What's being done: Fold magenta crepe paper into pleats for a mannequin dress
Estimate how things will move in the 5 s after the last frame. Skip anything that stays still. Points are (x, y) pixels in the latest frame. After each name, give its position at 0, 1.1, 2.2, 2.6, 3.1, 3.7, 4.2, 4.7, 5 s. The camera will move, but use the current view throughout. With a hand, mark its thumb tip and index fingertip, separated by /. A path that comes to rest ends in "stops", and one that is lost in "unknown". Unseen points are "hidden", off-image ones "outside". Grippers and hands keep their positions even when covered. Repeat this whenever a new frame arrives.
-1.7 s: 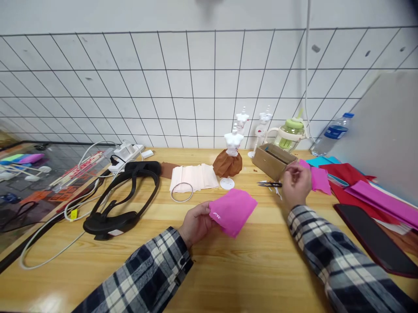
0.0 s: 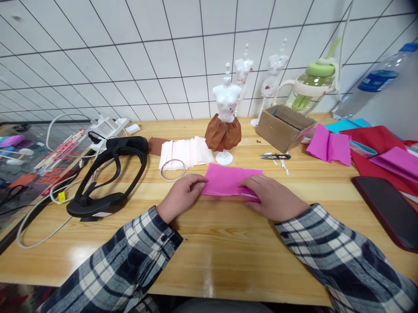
left hand: (204, 184)/(209, 181) (211, 193)/(216, 193) (210, 190)/(209, 190) (212, 188)/(209, 188) (213, 188)/(206, 184) (243, 231)/(243, 195) (243, 234)/(240, 192) (229, 217)/(227, 188) (222, 212)/(220, 186)
right hand: (247, 202)/(239, 188) (244, 199)/(242, 197) (248, 190)/(249, 192) stops

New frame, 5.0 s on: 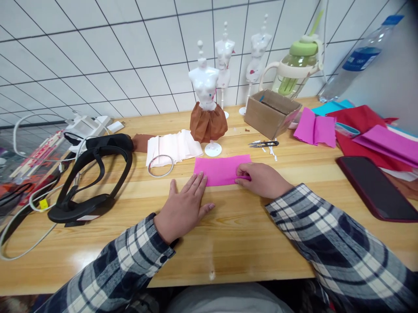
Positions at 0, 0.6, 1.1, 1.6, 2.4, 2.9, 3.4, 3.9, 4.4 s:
magenta crepe paper sheet: (223, 170) (223, 167) (213, 168) (213, 168) (216, 176) (247, 173) (243, 207) (243, 212) (227, 182)
white tape backing strip: hidden hidden hidden (212, 182) (235, 199) hidden hidden hidden (208, 178)
left hand: (214, 203)/(211, 178) (205, 191)/(201, 170) (223, 201)/(224, 195) (219, 194)/(217, 198) (214, 196)/(221, 196) (236, 222)/(224, 204) (217, 200)/(218, 195) (223, 208)/(219, 209) (213, 188)/(214, 194)
right hand: (239, 180)/(241, 179) (249, 180)/(243, 175) (226, 186)/(227, 188) (220, 192)/(216, 193) (240, 188)/(223, 189) (229, 193)/(227, 192) (225, 190)/(222, 191) (223, 201)/(223, 201) (231, 180)/(229, 169)

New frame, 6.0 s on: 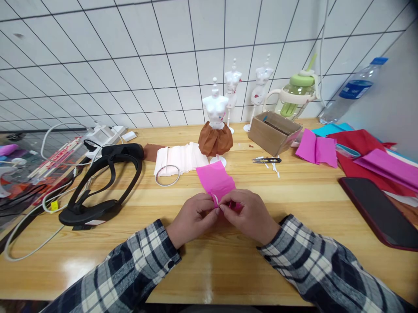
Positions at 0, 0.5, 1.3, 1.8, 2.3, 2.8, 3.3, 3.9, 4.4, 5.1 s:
left hand: (220, 210)/(222, 217) (219, 214)/(224, 219) (218, 210)/(215, 215) (215, 204)/(216, 211) (215, 203)/(218, 207) (214, 204)/(215, 211) (213, 206)/(216, 214) (217, 208)/(218, 216) stops
right hand: (223, 207)/(222, 209) (223, 209)/(221, 211) (223, 207)/(221, 209) (220, 207)/(213, 206) (222, 206)/(213, 201) (221, 207)/(213, 205) (222, 208)/(213, 206) (223, 208)/(219, 207) stops

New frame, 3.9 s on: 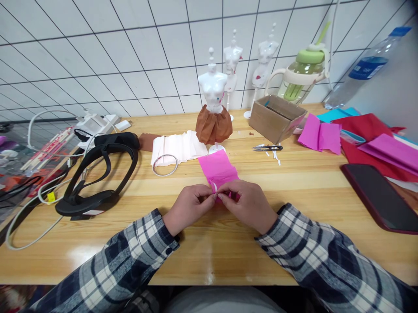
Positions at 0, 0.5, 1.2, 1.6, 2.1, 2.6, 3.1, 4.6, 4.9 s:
magenta crepe paper sheet: (219, 172) (220, 172) (220, 173) (219, 173) (220, 172) (220, 172) (220, 172) (230, 198) (229, 193)
white tape backing strip: (215, 188) (216, 186) (217, 188) (217, 188) (216, 188) (216, 188) (218, 190) (231, 178) (246, 160)
right hand: (222, 196)/(218, 195) (221, 196)/(219, 195) (221, 195)/(219, 197) (220, 197)/(218, 198) (220, 196)/(216, 198) (221, 197)/(218, 196) (222, 197)/(220, 198) (241, 175)/(239, 176) (254, 161)/(254, 163)

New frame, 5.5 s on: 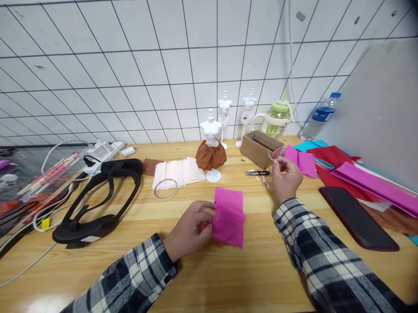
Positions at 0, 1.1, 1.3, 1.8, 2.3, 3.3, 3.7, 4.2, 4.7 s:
magenta crepe paper sheet: (229, 217) (230, 217) (230, 217) (234, 215) (229, 224) (207, 196) stops
white tape backing strip: (271, 158) (259, 179) (253, 185) stops
left hand: (208, 227)/(214, 228) (209, 224)/(217, 223) (208, 224)/(215, 224) (219, 250)/(207, 256) (208, 222)/(213, 213) (212, 227)/(212, 201) (213, 232)/(212, 201) (219, 240)/(216, 203) (222, 246)/(217, 206)
right hand: (275, 163)/(273, 163) (261, 177)/(255, 174) (257, 177)/(254, 171) (233, 203)/(226, 193) (230, 208)/(222, 204) (235, 208)/(227, 201) (233, 212)/(230, 204) (231, 203)/(235, 206) (232, 202)/(236, 204)

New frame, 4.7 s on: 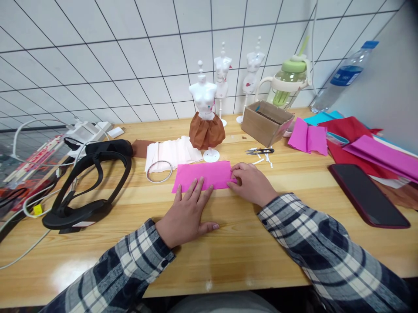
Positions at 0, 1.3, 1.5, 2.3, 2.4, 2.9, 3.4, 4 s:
magenta crepe paper sheet: (203, 176) (223, 211) (218, 214) (227, 221) (227, 221) (228, 222) (227, 222) (229, 226)
left hand: (219, 226)/(213, 188) (205, 197)/(201, 193) (198, 190)/(191, 184) (209, 185)/(207, 182) (209, 186)/(207, 185) (205, 184)/(209, 184) stops
right hand: (230, 182)/(234, 184) (224, 204)/(223, 202) (216, 213)/(211, 211) (228, 182)/(224, 172) (228, 182)/(222, 169) (227, 183)/(223, 181) (230, 180)/(227, 182) (230, 184)/(228, 186)

